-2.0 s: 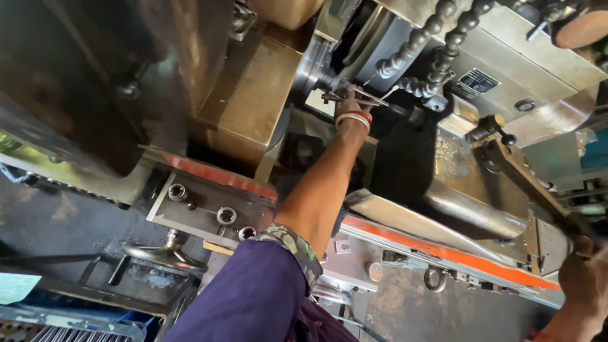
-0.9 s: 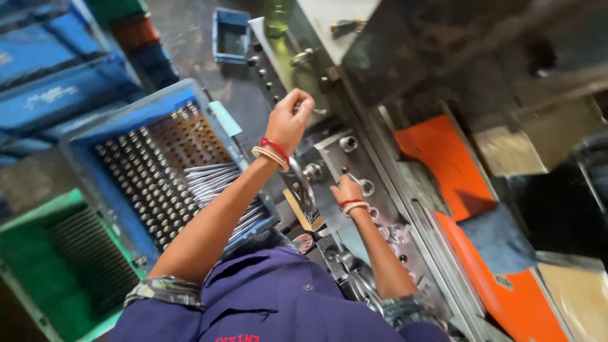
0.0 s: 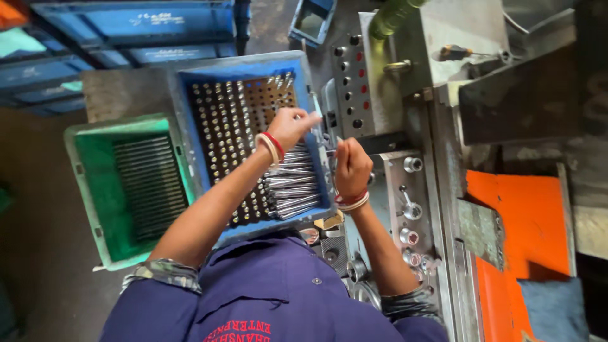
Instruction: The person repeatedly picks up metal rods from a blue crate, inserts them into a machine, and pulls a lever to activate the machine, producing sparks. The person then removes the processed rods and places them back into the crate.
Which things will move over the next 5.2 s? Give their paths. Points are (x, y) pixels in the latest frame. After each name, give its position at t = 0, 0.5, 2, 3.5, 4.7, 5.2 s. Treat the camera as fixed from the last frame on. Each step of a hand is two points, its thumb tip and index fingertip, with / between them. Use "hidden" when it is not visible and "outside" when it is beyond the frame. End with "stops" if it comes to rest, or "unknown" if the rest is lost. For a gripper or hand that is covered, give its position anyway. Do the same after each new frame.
steel rod: (316, 128) (258, 104) hidden hidden hidden hidden
steel rod: hidden (297, 171) (305, 168) (320, 150) outside (544, 278)
left hand: (319, 118)/(313, 131) (266, 85)/(255, 93) (302, 138)/(307, 146) (322, 140)/(321, 147) outside outside/(607, 294)
right hand: (330, 145)/(329, 151) (304, 175)/(300, 172) (314, 188)/(321, 191) (350, 220)/(350, 242) unknown

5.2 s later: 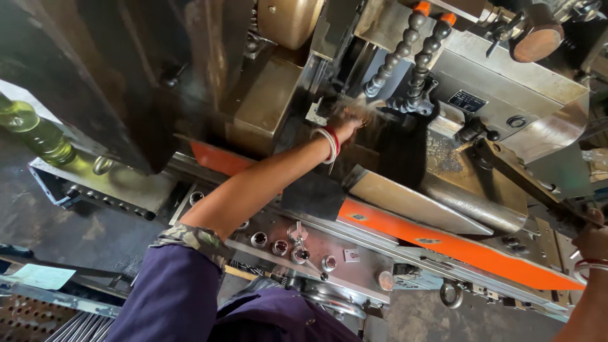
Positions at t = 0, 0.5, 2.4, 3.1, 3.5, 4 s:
steel rod: (335, 154) (349, 175) (348, 161) (370, 143) (367, 145) (364, 143)
long dark metal lever: (532, 183) (525, 183) (525, 185) (532, 194) (532, 194) (536, 195)
left hand: (365, 117)/(362, 121) (367, 163)/(364, 163) (379, 120)/(376, 119) (365, 92)/(367, 102) (365, 95)/(366, 108) (353, 90)/(366, 99)
right hand: (597, 209)/(592, 211) (583, 208)/(581, 214) (579, 206)/(573, 220) (600, 231)/(595, 252) (600, 233)/(591, 252) (605, 225)/(594, 236)

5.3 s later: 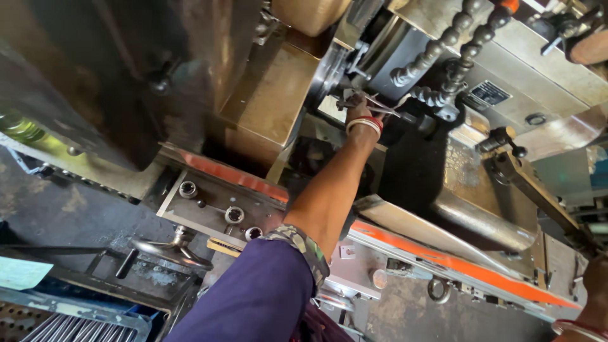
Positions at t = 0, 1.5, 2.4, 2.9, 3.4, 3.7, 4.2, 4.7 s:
steel rod: (379, 105) (374, 123) outside outside outside outside hidden hidden
steel rod: hidden hidden hidden hidden hidden hidden (115, 322) (10, 335)
left hand: (358, 85)/(359, 84) (382, 111)/(377, 93) (35, 222)/(51, 234) (0, 261)/(21, 271) outside/(5, 302) outside outside outside

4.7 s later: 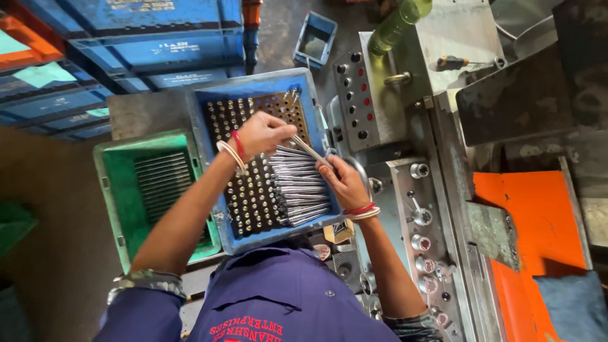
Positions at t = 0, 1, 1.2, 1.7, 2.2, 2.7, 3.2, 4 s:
steel rod: (310, 150) (331, 193) (335, 195) (327, 202) (310, 171) (357, 234) (354, 228) (332, 190)
left hand: (290, 127)/(290, 138) (336, 172)/(325, 177) (338, 177)/(330, 187) (348, 175)/(334, 190) (308, 136)/(313, 133) (370, 204)/(381, 203) (376, 219)/(387, 215) (347, 170)/(352, 169)
right hand: (322, 168)/(326, 165) (337, 213)/(337, 212) (340, 216)/(343, 209) (338, 213)/(341, 240) (387, 256)/(382, 278) (371, 269)/(375, 260) (331, 256)/(338, 245) (348, 267)/(355, 266)

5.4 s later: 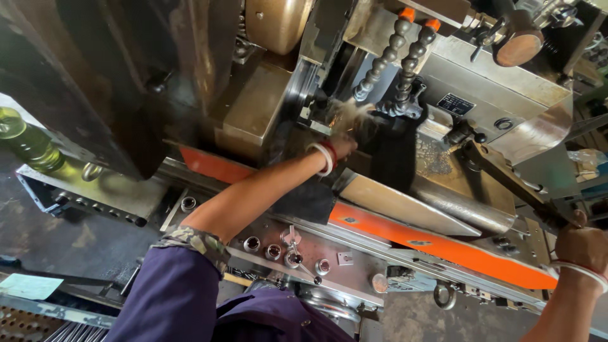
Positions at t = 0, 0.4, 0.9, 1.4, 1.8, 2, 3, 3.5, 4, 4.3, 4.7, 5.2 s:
steel rod: hidden hidden (352, 107) (352, 107) (352, 107) (352, 107) (353, 120) (339, 110) (349, 103) (351, 104) (346, 106) (353, 116)
steel rod: hidden hidden hidden (360, 152) (356, 152) (354, 150) (367, 144) (363, 132) (360, 120) (360, 119) (354, 120) (359, 132)
left hand: (363, 142)/(361, 143) (358, 168)/(354, 173) (359, 148)/(357, 152) (361, 100)/(360, 112) (355, 97)/(357, 107) (355, 100)/(356, 108) (342, 104)/(352, 109) (336, 99)/(339, 103) (335, 98)/(335, 101) (337, 99)/(338, 99) (334, 99)/(342, 99) (347, 107)/(346, 104)
right hand: (581, 214)/(576, 241) (578, 214)/(567, 234) (580, 213)/(570, 223) (589, 228)/(582, 249) (590, 231)/(581, 252) (589, 232)/(581, 252) (580, 232)/(577, 249) unknown

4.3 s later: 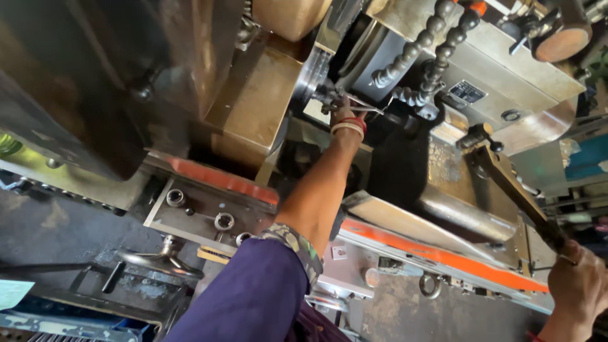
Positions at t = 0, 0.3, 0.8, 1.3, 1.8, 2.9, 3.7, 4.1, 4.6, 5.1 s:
steel rod: (363, 104) (358, 106) (363, 117) (361, 106) (361, 104) (364, 107) (374, 134) (152, 201) (100, 272) (97, 284)
steel rod: (362, 109) (355, 109) (360, 123) (358, 112) (359, 111) (354, 110) (357, 108) stops
long dark metal lever: (521, 198) (515, 195) (514, 196) (515, 197) (516, 196) (510, 199) (505, 198) stops
small control lever with black ball knob: (200, 215) (200, 215) (200, 215) (200, 215) (200, 215) (200, 215) (199, 216) (199, 217) (196, 230) (196, 230)
left hand: (340, 87)/(341, 86) (338, 87)/(346, 87) (351, 97)/(350, 93) (342, 90)/(343, 88) (338, 88)/(341, 88) (335, 86)/(337, 84) (380, 93)/(386, 82) (184, 165)/(160, 140) (82, 249)/(84, 266) (96, 258)/(86, 281)
right hand: (574, 247)/(566, 262) (571, 246)/(563, 269) (567, 248)/(562, 273) (570, 249)/(563, 275) (566, 250)/(558, 264) (570, 245)/(557, 276) (452, 279)/(463, 268) (201, 233)/(198, 207) (126, 257)/(123, 260) (121, 264)/(122, 279)

